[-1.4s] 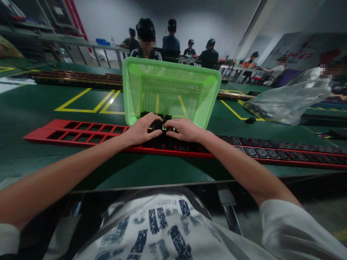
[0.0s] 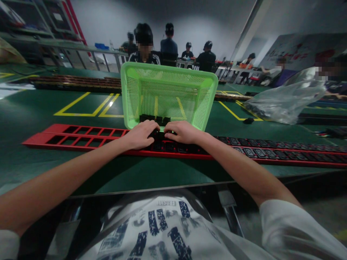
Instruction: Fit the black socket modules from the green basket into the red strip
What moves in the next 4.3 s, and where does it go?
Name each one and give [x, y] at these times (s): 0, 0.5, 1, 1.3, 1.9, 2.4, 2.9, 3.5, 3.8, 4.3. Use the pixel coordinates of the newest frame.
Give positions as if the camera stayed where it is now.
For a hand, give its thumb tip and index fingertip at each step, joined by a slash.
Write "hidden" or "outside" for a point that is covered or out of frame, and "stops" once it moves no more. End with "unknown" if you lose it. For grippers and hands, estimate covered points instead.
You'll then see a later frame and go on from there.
black socket module: [166, 121] [166, 121] [166, 121] [166, 121] [170, 123] [175, 123] [173, 122] [164, 128] [163, 130] [152, 120]
left hand: [151, 138]/[158, 133] [152, 134]/[158, 131] [151, 129]/[155, 132] [152, 129]/[155, 132] [152, 129]/[155, 132] [151, 128]/[155, 132] [153, 128]/[157, 127] [157, 135]/[164, 126] [158, 135]/[164, 128] [153, 123]/[151, 115]
right hand: [165, 135]/[165, 136] [164, 135]/[164, 136] [165, 133]/[165, 134] [169, 128]/[168, 125] [171, 125]/[168, 119] [177, 124]/[172, 119] [175, 125]/[169, 117] [168, 132]/[162, 125] [166, 133]/[162, 127] [171, 122]/[170, 110]

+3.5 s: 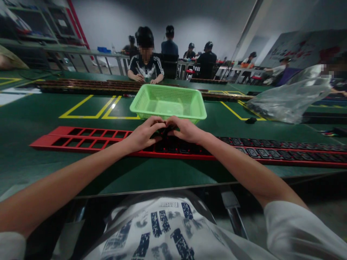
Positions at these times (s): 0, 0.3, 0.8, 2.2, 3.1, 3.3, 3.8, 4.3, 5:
green plastic mesh basket: [169, 103] [169, 103] [169, 103] [162, 97] stops
black socket module: [165, 129] [164, 131] [154, 121] [140, 132] [141, 134] stops
left hand: [159, 136]/[166, 128] [160, 136]/[166, 129] [155, 124]/[153, 116] [145, 137]/[149, 131] [144, 136]/[145, 133] [144, 136]/[145, 134] [141, 124]/[144, 116] [142, 126]/[145, 118] [141, 126]/[145, 121]
right hand: [169, 133]/[164, 126] [168, 135]/[163, 128] [172, 123]/[171, 111] [168, 134]/[168, 136] stops

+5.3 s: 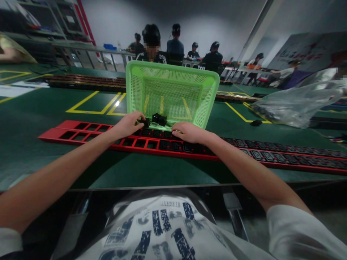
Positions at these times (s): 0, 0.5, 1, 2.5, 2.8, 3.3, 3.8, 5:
black socket module: [145, 122] [144, 120] [148, 131] [151, 143] stops
left hand: [144, 125]/[145, 121] [141, 126]/[147, 116] [143, 135]/[152, 129] [153, 147]/[158, 143] [147, 146]/[159, 143] [150, 146]/[159, 143] [152, 142]/[154, 143] [112, 116]/[100, 129]

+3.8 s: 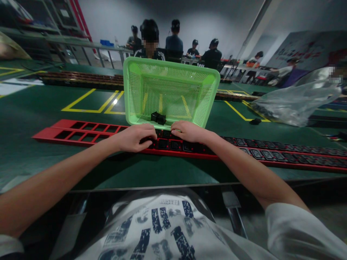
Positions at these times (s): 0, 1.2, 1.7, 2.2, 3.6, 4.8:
left hand: [151, 141]/[154, 142] [109, 115]/[98, 128] [111, 117]/[92, 119] [114, 112]/[100, 117] [150, 133]/[155, 127] [151, 125]/[153, 120]

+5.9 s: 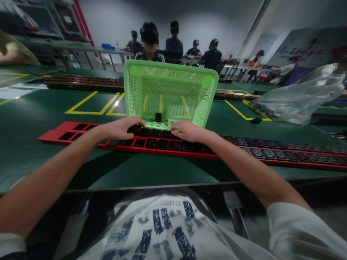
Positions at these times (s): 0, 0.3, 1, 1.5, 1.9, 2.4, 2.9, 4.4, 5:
green plastic mesh basket: [170, 95] [170, 94] [169, 94] [169, 95] [169, 96] [170, 96] [170, 95] [163, 96] [152, 97]
left hand: [131, 135]/[143, 128] [131, 134]/[142, 131] [136, 129]/[138, 129] [138, 128]/[138, 129] [138, 128]/[137, 130] [136, 133]/[136, 131] [136, 132]/[136, 131] [143, 122]/[141, 128] [140, 123]/[134, 128]
right hand: [170, 132]/[171, 135] [170, 132]/[172, 135] [170, 132]/[171, 135] [170, 132]/[171, 135] [171, 132]/[171, 134] [171, 132]/[171, 135] [170, 132]/[171, 135] [184, 107]/[200, 82] [187, 110]/[191, 97]

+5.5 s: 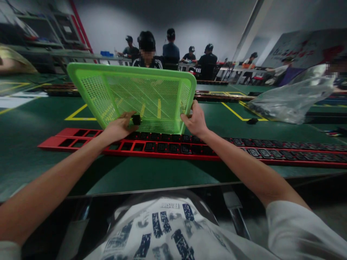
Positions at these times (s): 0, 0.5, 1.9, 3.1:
black socket module: [136, 120] [135, 122] [137, 144] [136, 146]
left hand: [137, 125]/[135, 113] [138, 126]/[138, 120] [141, 151]/[149, 143] [144, 143]/[148, 133]
right hand: [181, 113]/[182, 105] [180, 114]/[180, 105] [178, 115]/[182, 111] [177, 116]/[180, 112]

